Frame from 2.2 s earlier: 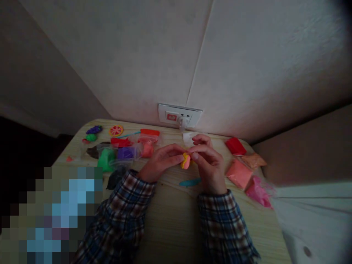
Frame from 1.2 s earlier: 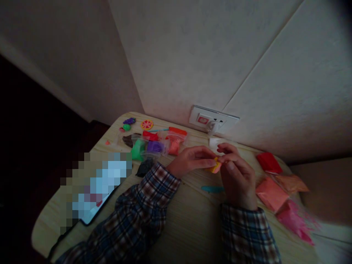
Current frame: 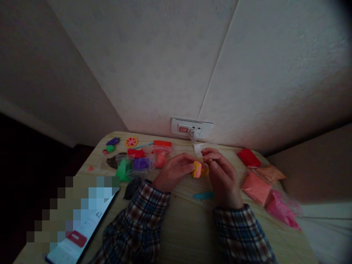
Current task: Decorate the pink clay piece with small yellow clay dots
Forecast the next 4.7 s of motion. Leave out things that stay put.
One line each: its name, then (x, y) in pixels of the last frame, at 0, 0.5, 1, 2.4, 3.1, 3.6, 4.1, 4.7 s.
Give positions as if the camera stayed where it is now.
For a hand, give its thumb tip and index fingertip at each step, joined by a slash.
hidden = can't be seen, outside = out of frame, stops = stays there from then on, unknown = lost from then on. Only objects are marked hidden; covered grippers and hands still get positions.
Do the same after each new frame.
pink and yellow clay piece: (197, 170) (191, 168) stops
left hand: (197, 167)/(197, 166) (189, 163)/(190, 163) (190, 164)/(190, 164) (188, 164)/(189, 163) (189, 164)/(190, 163) (190, 164)/(190, 163) (187, 159)/(190, 161) (190, 163)/(191, 163)
right hand: (209, 163)/(202, 161) (202, 161)/(199, 167) (201, 161)/(202, 168) (204, 161)/(199, 165) (202, 161)/(198, 165) (202, 163)/(200, 167) (203, 161)/(201, 167) (200, 164)/(201, 168)

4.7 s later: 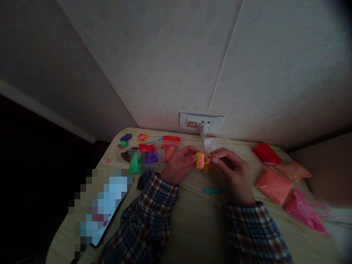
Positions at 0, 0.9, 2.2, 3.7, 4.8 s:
right hand: (210, 158)/(210, 162) (213, 155)/(210, 159) (226, 154)/(220, 157) (225, 155)/(222, 153) (224, 155)/(220, 152)

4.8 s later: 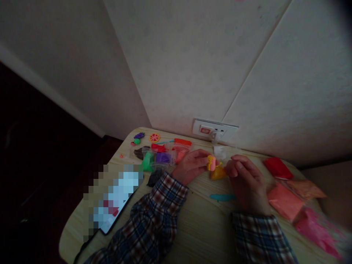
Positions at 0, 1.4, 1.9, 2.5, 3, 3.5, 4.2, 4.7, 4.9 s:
pink and yellow clay piece: (211, 164) (210, 162) (211, 163) (218, 171) (219, 173) stops
left hand: (210, 159)/(210, 159) (208, 159)/(210, 158) (209, 158)/(209, 158) (220, 168)/(218, 167) (221, 170)/(220, 169) (223, 171)/(220, 170) (223, 174)/(220, 169) stops
right hand: (236, 163)/(232, 159) (246, 166)/(245, 171) (246, 168)/(238, 176) (241, 167)/(235, 176) (223, 173)/(223, 174) (220, 173)/(221, 173) (222, 172)/(221, 165) stops

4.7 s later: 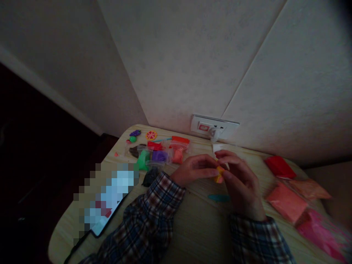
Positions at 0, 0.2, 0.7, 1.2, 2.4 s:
pink and yellow clay piece: (219, 175) (219, 175) (212, 166) stops
left hand: (222, 174)/(218, 170) (222, 174)/(219, 170) (211, 162)/(210, 161) (208, 158)/(215, 157) (207, 155)/(213, 157)
right hand: (223, 171)/(220, 163) (223, 170)/(221, 163) (224, 164)/(221, 162) stops

